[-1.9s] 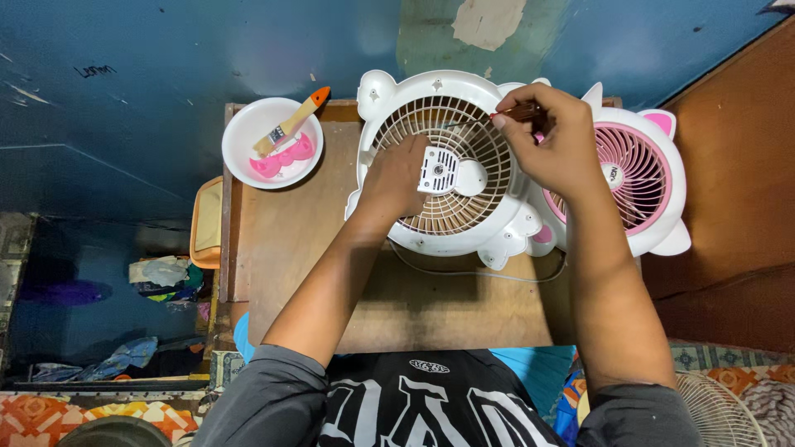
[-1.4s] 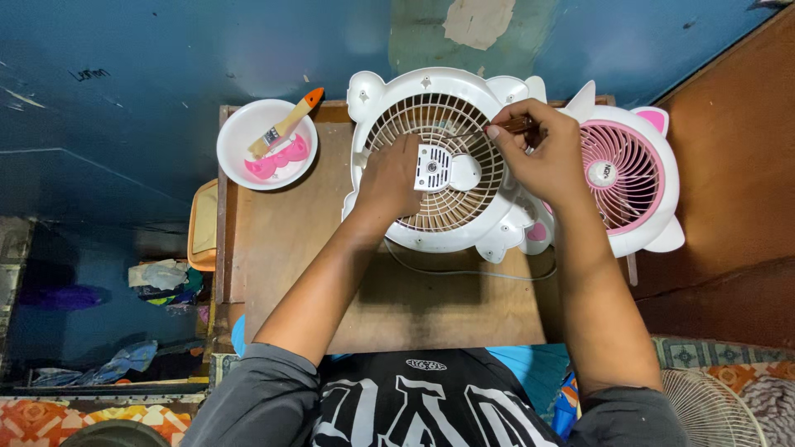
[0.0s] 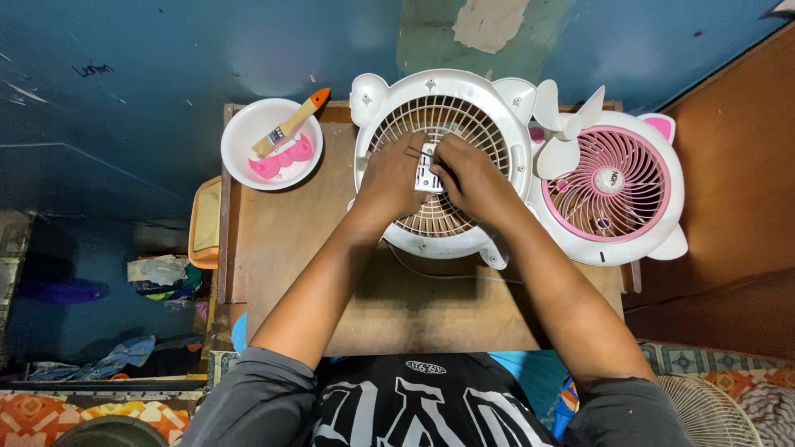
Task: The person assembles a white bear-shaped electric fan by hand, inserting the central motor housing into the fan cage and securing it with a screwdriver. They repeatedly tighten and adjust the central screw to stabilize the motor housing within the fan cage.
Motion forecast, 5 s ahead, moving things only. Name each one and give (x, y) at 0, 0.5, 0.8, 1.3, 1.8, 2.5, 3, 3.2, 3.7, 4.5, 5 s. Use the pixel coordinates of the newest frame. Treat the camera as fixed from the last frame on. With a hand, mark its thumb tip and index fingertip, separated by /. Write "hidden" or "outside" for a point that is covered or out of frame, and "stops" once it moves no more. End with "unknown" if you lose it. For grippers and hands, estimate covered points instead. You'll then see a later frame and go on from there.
white bear-shaped fan cage: (442, 164) (440, 162) (441, 162) (441, 164) (442, 167) (440, 162) (442, 161) (442, 162) (440, 167) (449, 192) (449, 194)
white slotted motor housing: (432, 169) (433, 169) (433, 169) (433, 169) (433, 174) (432, 170) (432, 169) (433, 170) (430, 175) (438, 197) (440, 198)
red-handled screwdriver: (439, 161) (440, 162) (438, 163) (439, 164) (443, 174) (442, 164) (443, 161) (443, 163) (443, 170) (446, 204) (443, 212)
left hand: (426, 201)/(422, 137) (420, 200)/(423, 141) (418, 197)/(424, 142) (422, 198)/(422, 140) (418, 199)/(426, 142) (416, 200)/(422, 143) (414, 200)/(424, 146) (415, 200)/(423, 144) (415, 200)/(424, 149) (427, 220)/(431, 165) (433, 230)/(433, 168)
right hand: (437, 170)/(438, 156) (437, 171)/(434, 159) (435, 172)/(437, 161) (434, 170)/(442, 160) (439, 180)/(436, 165) (434, 174)/(446, 164) (432, 171)/(447, 163) (432, 172)/(446, 164) (431, 179)/(442, 170) (443, 209)/(447, 201) (441, 213)/(442, 206)

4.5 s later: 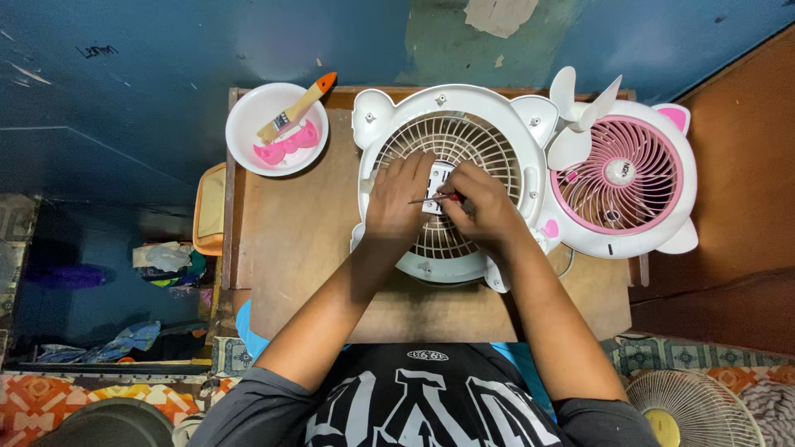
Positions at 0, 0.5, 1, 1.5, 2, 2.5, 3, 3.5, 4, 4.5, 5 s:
red-handled screwdriver: (448, 196) (445, 204) (463, 210) (465, 220) (466, 221) (464, 220) (465, 220) (455, 214) (455, 214) (466, 204) (478, 194)
left hand: (429, 212)/(433, 156) (434, 223)/(436, 160) (445, 201)/(438, 167) (435, 175)/(436, 173) (434, 169)/(432, 172) (434, 171)/(433, 170) (435, 170)/(437, 174) (427, 167)/(427, 172) (437, 167)/(431, 176) (441, 175)/(437, 171) (434, 162)/(430, 167)
right hand: (445, 201)/(449, 193) (443, 206)/(444, 198) (464, 200)/(462, 196) (453, 203)/(460, 202) (453, 197)/(461, 198) (452, 196)/(461, 197) (456, 195)/(464, 197) (445, 197)/(452, 196) (448, 192)/(456, 193) (462, 188)/(472, 192) (461, 188)/(471, 187)

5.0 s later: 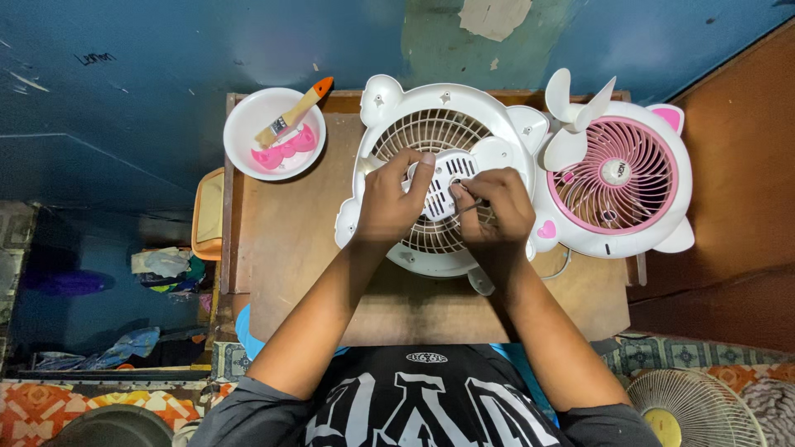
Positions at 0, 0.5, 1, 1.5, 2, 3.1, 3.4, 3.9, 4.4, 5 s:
white slotted motor housing: (450, 184) (451, 179) (454, 179) (456, 178) (463, 176) (446, 146) (452, 147) (445, 155) (443, 151) (450, 151)
red-handled screwdriver: (476, 192) (488, 181) (490, 181) (491, 181) (498, 180) (537, 169) (495, 158) (465, 154) (459, 148) (478, 146)
left hand: (431, 160)/(426, 165) (426, 156)/(427, 162) (434, 155)/(431, 160) (436, 155)/(432, 159) (446, 164)/(436, 156) (422, 127)/(422, 137) (434, 127)/(428, 136) (432, 131)/(413, 150) (426, 133)/(413, 121) (378, 156)/(369, 134)
right hand: (458, 186)/(468, 184) (465, 181)/(466, 202) (476, 177)/(462, 190) (473, 176)/(457, 183) (484, 176)/(466, 180) (505, 138)/(518, 124) (453, 194)/(475, 131) (432, 187)/(434, 139) (432, 173)/(432, 145) (454, 159)/(451, 154)

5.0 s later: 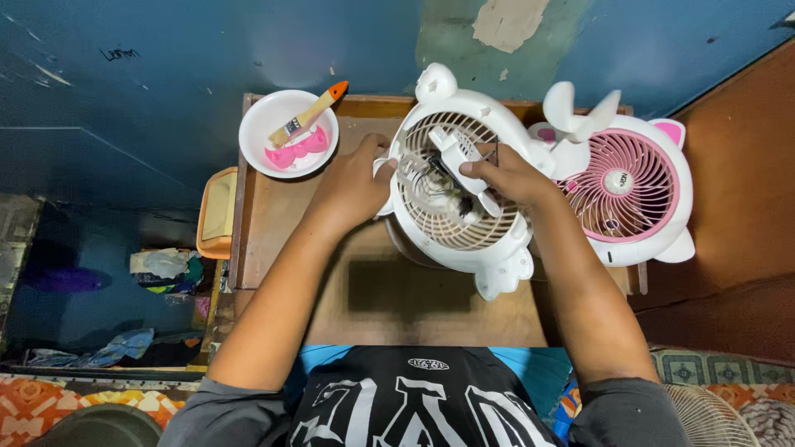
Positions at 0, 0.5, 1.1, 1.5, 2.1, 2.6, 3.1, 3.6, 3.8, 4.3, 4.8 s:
white bear-shaped fan cage: (457, 181) (456, 197) (453, 195) (453, 197) (454, 197) (452, 199) (454, 196) (454, 196) (453, 195) (450, 195) (448, 191)
white slotted motor housing: (461, 161) (446, 184) (444, 185) (445, 183) (456, 168) (445, 184) (441, 188) (443, 187) (442, 187) (438, 190) (432, 188)
red-handled screwdriver: (488, 158) (473, 182) (468, 189) (471, 188) (480, 178) (469, 191) (464, 192) (466, 191) (465, 190) (460, 194) (450, 192)
left hand: (393, 163)/(384, 141) (388, 140)/(404, 124) (385, 136)/(401, 124) (387, 140)/(397, 123) (389, 146)/(401, 127) (389, 145)/(400, 129) (384, 146)/(403, 127) (385, 144)/(400, 132) (383, 144)/(400, 131) (377, 148)/(394, 134) (361, 151)/(375, 153)
right hand: (465, 169)/(461, 165) (445, 197)/(439, 182) (436, 209)/(439, 179) (439, 207)/(437, 181) (449, 185)/(451, 165) (434, 212)/(437, 172) (437, 217)/(438, 180) (436, 212)/(444, 170) (436, 209)/(446, 167) (430, 216)/(441, 169) (420, 223)/(446, 162)

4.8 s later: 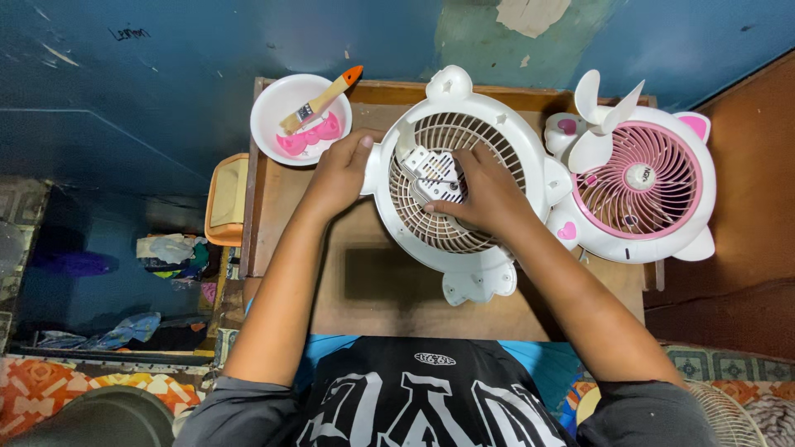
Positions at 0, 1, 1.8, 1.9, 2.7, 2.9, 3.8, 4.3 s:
red-handled screwdriver: (460, 184) (525, 119) (510, 126) (499, 132) (463, 160) (465, 159) (457, 154) (457, 152)
left hand: (369, 140)/(383, 142) (425, 212)/(458, 146) (444, 211)/(461, 164) (440, 206)/(460, 166) (426, 202)/(446, 166) (419, 199)/(446, 167) (416, 193)/(447, 162) (416, 191)/(439, 169)
right hand: (428, 214)/(456, 152) (512, 120)/(517, 99) (501, 132)/(501, 114) (488, 138)/(491, 122) (448, 166)/(470, 152) (458, 166)/(476, 139) (459, 161)/(467, 143) (455, 155)/(466, 147)

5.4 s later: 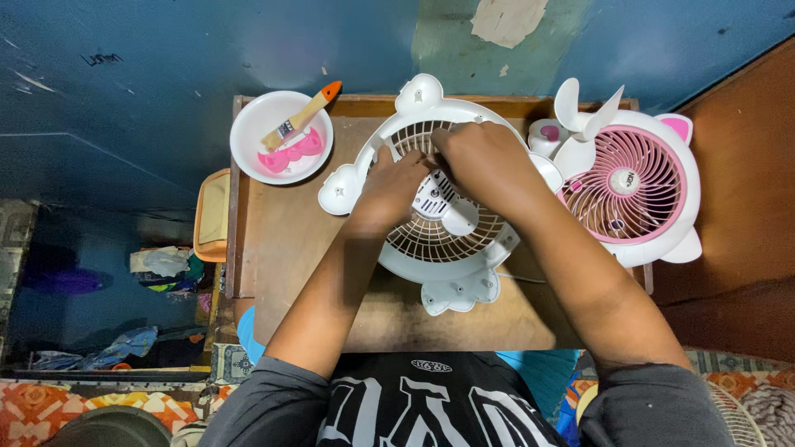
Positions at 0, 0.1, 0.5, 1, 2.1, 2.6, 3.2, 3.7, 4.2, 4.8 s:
left hand: (404, 203)/(429, 172) (402, 204)/(431, 170) (400, 208)/(433, 164) (401, 205)/(423, 170) (429, 202)/(431, 175) (425, 200)/(429, 172) (431, 195)/(425, 163) (418, 195)/(431, 168) (413, 204)/(429, 163) (385, 181)/(405, 152)
right hand: (449, 161)/(447, 153) (447, 158)/(442, 153) (441, 159)/(435, 153) (429, 185)/(426, 173) (418, 194)/(417, 179) (422, 195)/(420, 184) (423, 191)/(422, 172) (426, 182)/(431, 170) (426, 194)/(430, 194) (424, 187)/(426, 188)

